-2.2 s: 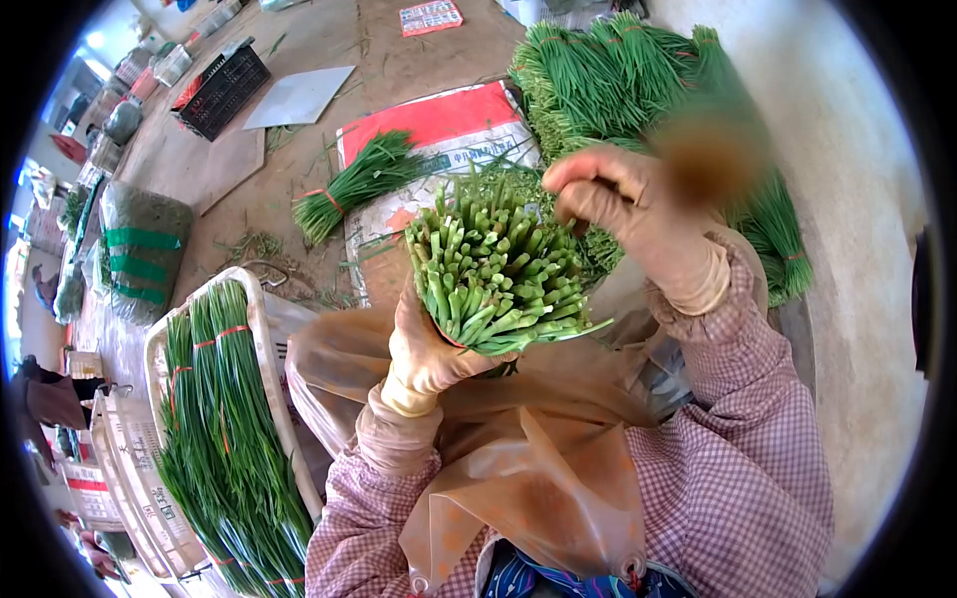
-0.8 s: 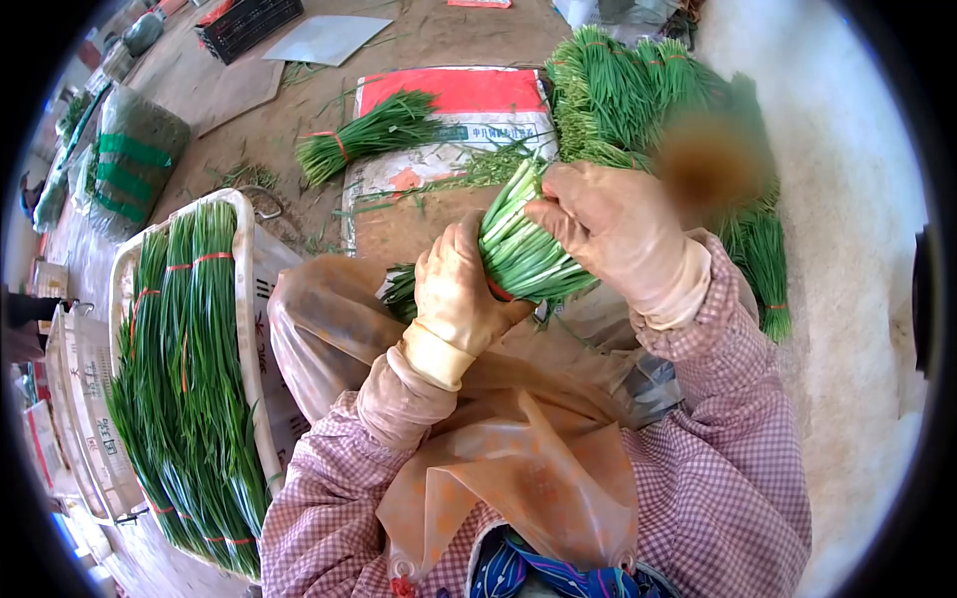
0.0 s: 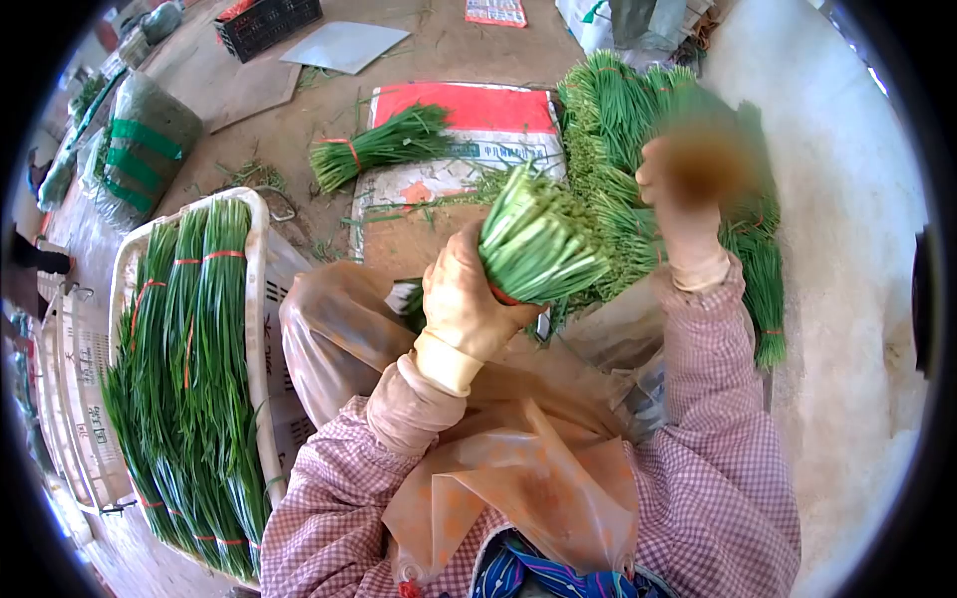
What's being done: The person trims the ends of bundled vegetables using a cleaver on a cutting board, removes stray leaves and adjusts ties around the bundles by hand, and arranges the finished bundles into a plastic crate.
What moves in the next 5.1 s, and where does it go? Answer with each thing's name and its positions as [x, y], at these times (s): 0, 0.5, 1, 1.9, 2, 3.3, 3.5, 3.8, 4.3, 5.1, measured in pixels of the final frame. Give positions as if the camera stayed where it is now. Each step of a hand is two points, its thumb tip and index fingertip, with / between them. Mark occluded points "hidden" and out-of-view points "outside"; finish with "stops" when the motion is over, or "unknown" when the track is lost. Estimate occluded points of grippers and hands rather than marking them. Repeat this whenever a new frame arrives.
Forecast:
chive bundle with red tie: [523, 257] [508, 251] [477, 279] [489, 281] [488, 281] [459, 284] [396, 301] [182, 267] [89, 327] [139, 323]
left hand: [538, 303]/[490, 223] [448, 277]/[480, 183] [382, 253]/[462, 211] [408, 257]/[489, 222] [410, 258]/[493, 223] [373, 256]/[475, 208] [388, 251]/[451, 192] [142, 292]/[155, 167] [80, 291]/[64, 275] [139, 282]/[129, 278]
right hand: [640, 158]/[638, 154] [507, 348]/[534, 235] [554, 371]/[578, 253] [574, 215]/[583, 190] [535, 239]/[551, 204] [533, 317]/[555, 188] [479, 361]/[504, 232] [259, 404]/[254, 218] [397, 261]/[392, 256] [446, 326]/[445, 329]

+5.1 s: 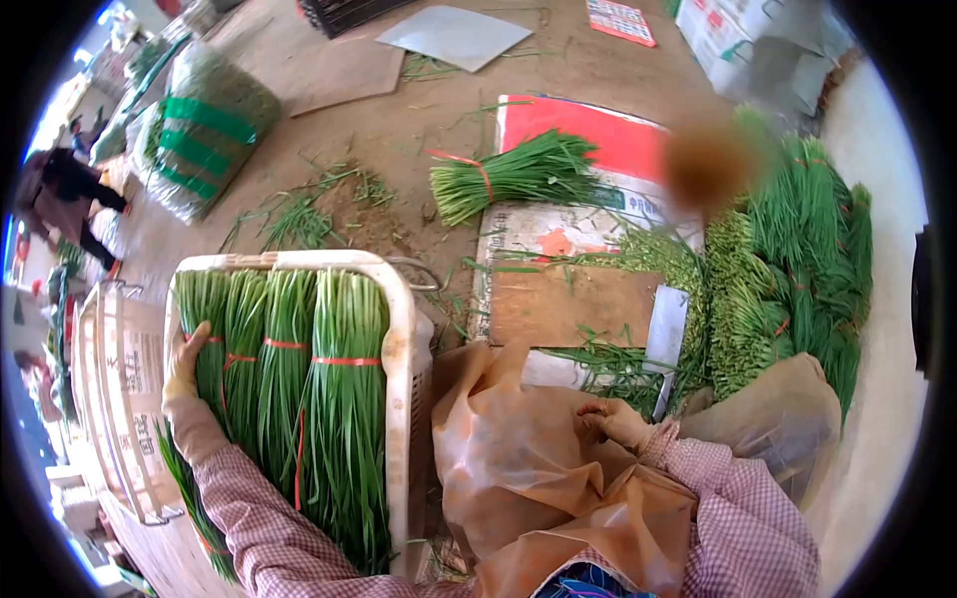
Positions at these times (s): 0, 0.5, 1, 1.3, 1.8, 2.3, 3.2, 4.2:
chive bundle with red tie: [202, 351] hidden hidden hidden hidden hidden [206, 448] [206, 448]
chive bundle with red tie: [834, 388] [834, 388] [834, 388] [838, 375] [838, 370] [879, 324] [641, 357] [623, 403]
left hand: [205, 328]/[189, 311] [318, 284]/[296, 247] [487, 240]/[457, 194] [604, 263]/[587, 223] [723, 325]/[712, 296] [869, 415]/[850, 379] [705, 481]/[723, 407] [677, 568]/[661, 456]
right hand: [584, 420]/[578, 418] [681, 447]/[675, 426] [806, 447]/[806, 450] [821, 427]/[846, 417] [833, 416]/[853, 405] [911, 356]/[901, 331] [767, 503]/[779, 389] [761, 513]/[732, 438]

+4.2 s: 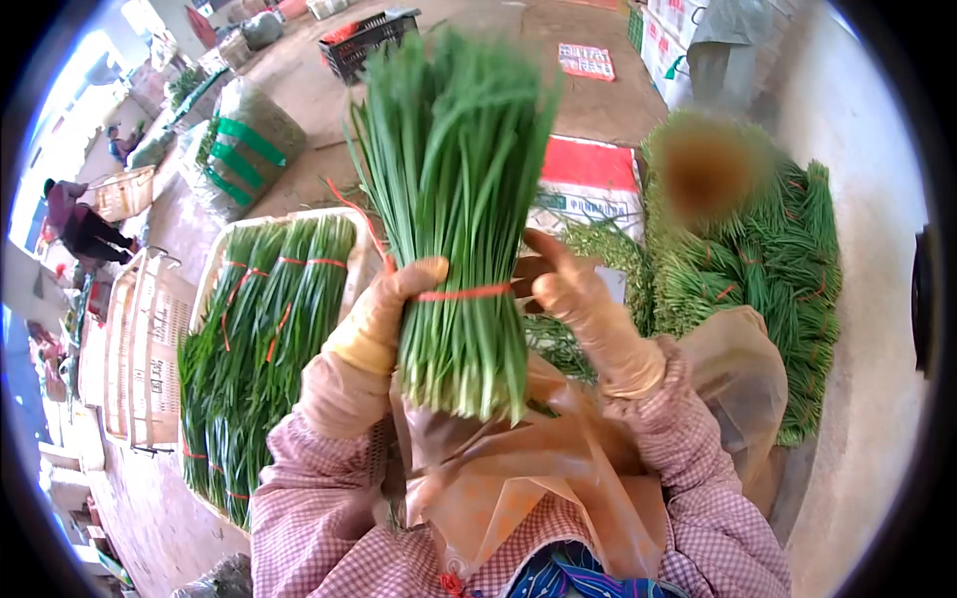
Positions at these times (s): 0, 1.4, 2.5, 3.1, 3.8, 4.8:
chive bundle with red tie: [456, 239] [469, 361] [460, 364] [457, 361] [449, 350] [438, 356]
left hand: [439, 266]/[457, 239] [449, 355]/[447, 315] [429, 342]/[433, 320] [441, 343]/[435, 316] [437, 346]/[434, 321] [416, 356]/[420, 325]
right hand: [544, 271]/[522, 241] [467, 243]/[477, 239] [502, 300]/[494, 295] [479, 326]/[470, 313] [472, 363]/[470, 325] [460, 388]/[442, 335]

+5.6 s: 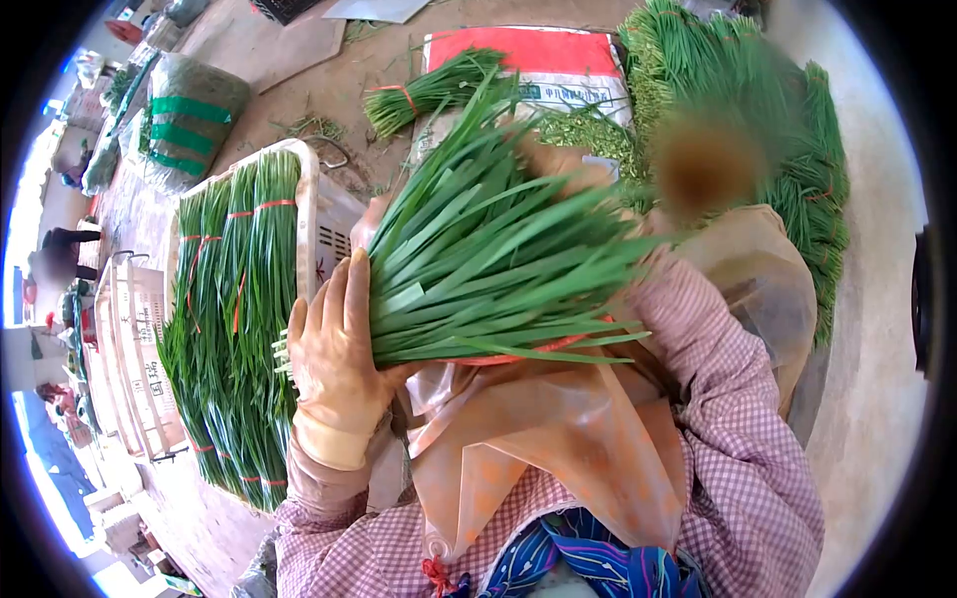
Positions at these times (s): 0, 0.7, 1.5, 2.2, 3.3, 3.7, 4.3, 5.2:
chive bundle with red tie: [464, 277] [457, 273] [453, 290] [411, 316] [513, 189] [507, 189] stops
steel cleaver: [557, 174] [557, 174] [557, 174] [557, 174] [599, 195] [598, 195] [565, 163] [554, 163]
left hand: [420, 359]/[358, 253] [407, 338]/[364, 237] [408, 349]/[379, 268] [453, 399]/[384, 323] [519, 205]/[507, 164] [512, 201]/[496, 161] [518, 203]/[496, 158] [541, 200]/[507, 172]
right hand: [545, 173]/[530, 156] [555, 312]/[554, 274] [488, 311]/[487, 267] [475, 349]/[458, 262] [610, 235]/[623, 221] [605, 236]/[609, 223] [580, 199]/[582, 202] [579, 192]/[585, 200]

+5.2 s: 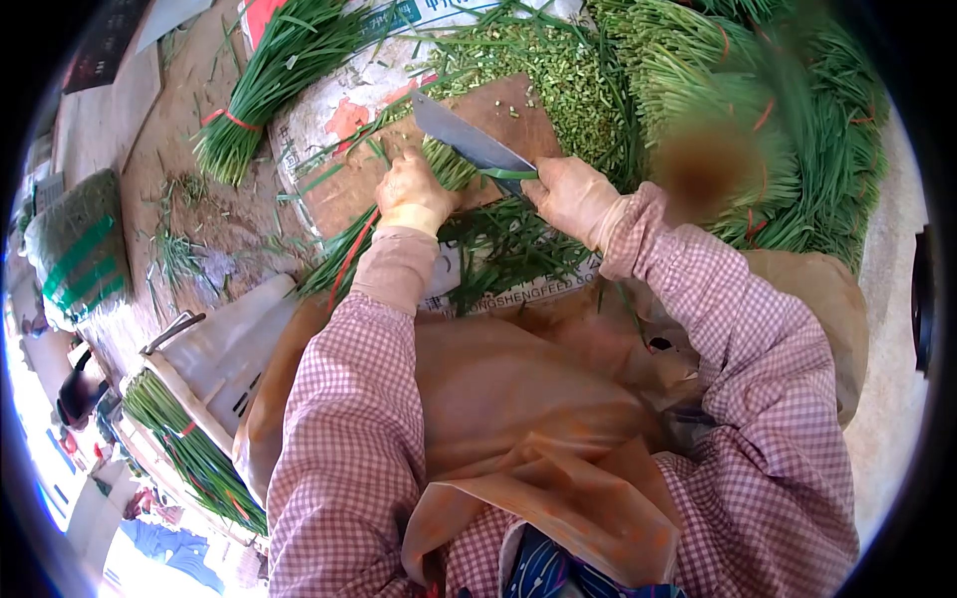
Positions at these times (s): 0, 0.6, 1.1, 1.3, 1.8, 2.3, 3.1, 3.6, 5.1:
chive bundle with red tie: [411, 191] [410, 189] [413, 185] [415, 204] [385, 222] [396, 594] outside outside [401, 521]
steel cleaver: [470, 141] [411, 125] [412, 134] [457, 144] [509, 189] [595, 277] stops
left hand: [471, 190]/[408, 160] [452, 189]/[405, 151] [450, 204]/[390, 145] [429, 236]/[368, 159] [427, 243]/[349, 137] outside/[316, 526] outside outside/[355, 594] [468, 565]/[345, 473]
right hand: [523, 184]/[536, 185] [459, 157]/[466, 161] [467, 171]/[471, 173] [504, 175]/[507, 177] [516, 219]/[561, 75] [460, 577]/[409, 547] outside outside outside

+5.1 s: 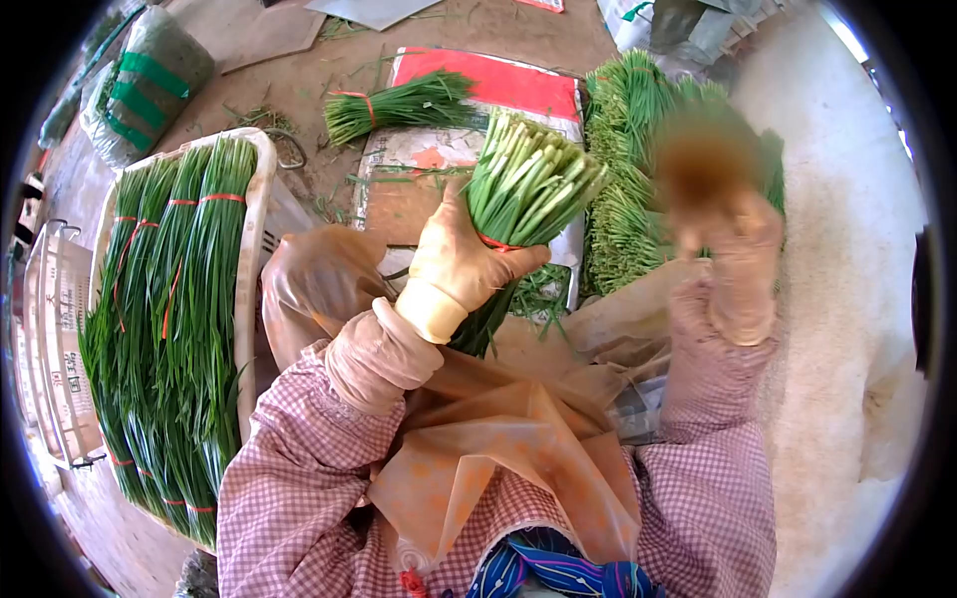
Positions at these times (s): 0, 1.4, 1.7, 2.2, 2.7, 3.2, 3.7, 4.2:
chive bundle with red tie: [511, 224] [520, 233] [529, 228] [515, 210] [494, 196] [524, 228] [525, 226] [516, 226]
left hand: [552, 251]/[499, 185] [537, 268]/[504, 187] [537, 267]/[507, 184] [542, 254]/[531, 172] [497, 232]/[496, 155] [517, 262]/[524, 181] [550, 255]/[530, 176] [557, 257]/[517, 176]
right hand: [685, 208]/[688, 204] [555, 192]/[557, 185] [666, 152]/[641, 166] [512, 324]/[512, 226] [503, 312]/[550, 202] [675, 234]/[671, 210] [599, 174]/[605, 166] [561, 184]/[573, 129]

